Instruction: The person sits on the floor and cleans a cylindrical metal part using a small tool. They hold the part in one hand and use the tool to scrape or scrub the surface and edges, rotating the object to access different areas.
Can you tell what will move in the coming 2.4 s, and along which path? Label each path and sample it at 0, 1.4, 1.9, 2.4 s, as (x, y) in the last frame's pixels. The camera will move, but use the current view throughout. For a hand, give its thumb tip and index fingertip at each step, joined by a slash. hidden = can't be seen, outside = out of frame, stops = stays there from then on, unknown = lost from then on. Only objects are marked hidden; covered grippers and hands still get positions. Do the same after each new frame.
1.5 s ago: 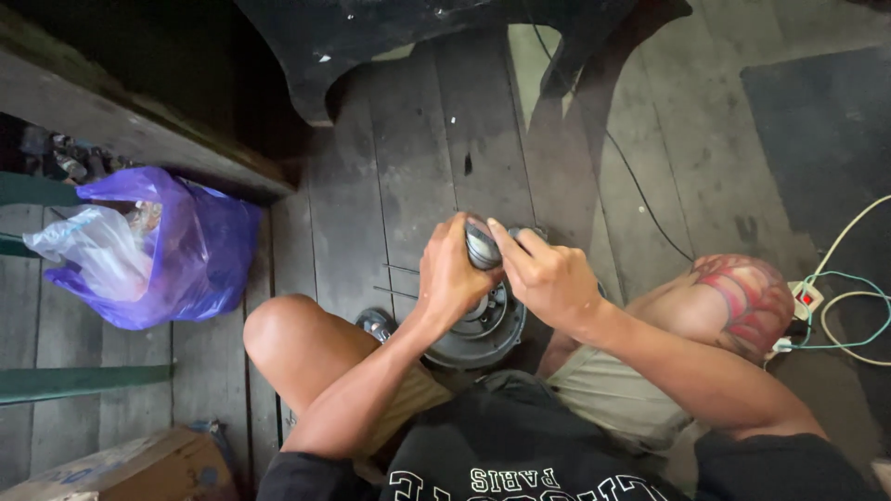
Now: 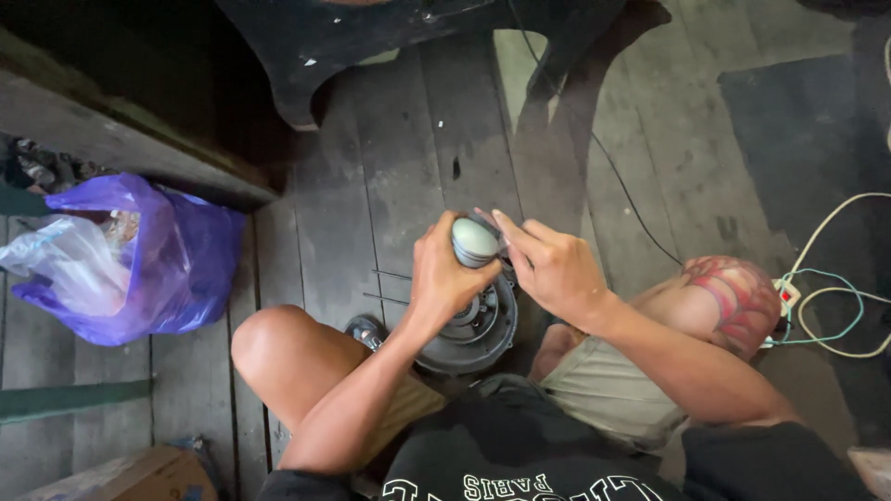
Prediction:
cylindrical metal piston: (475, 242) (430, 245) (451, 249) (431, 233)
left hand: (499, 262)/(474, 220) (457, 260)/(430, 226) (478, 267)/(447, 234) (466, 244)/(433, 214)

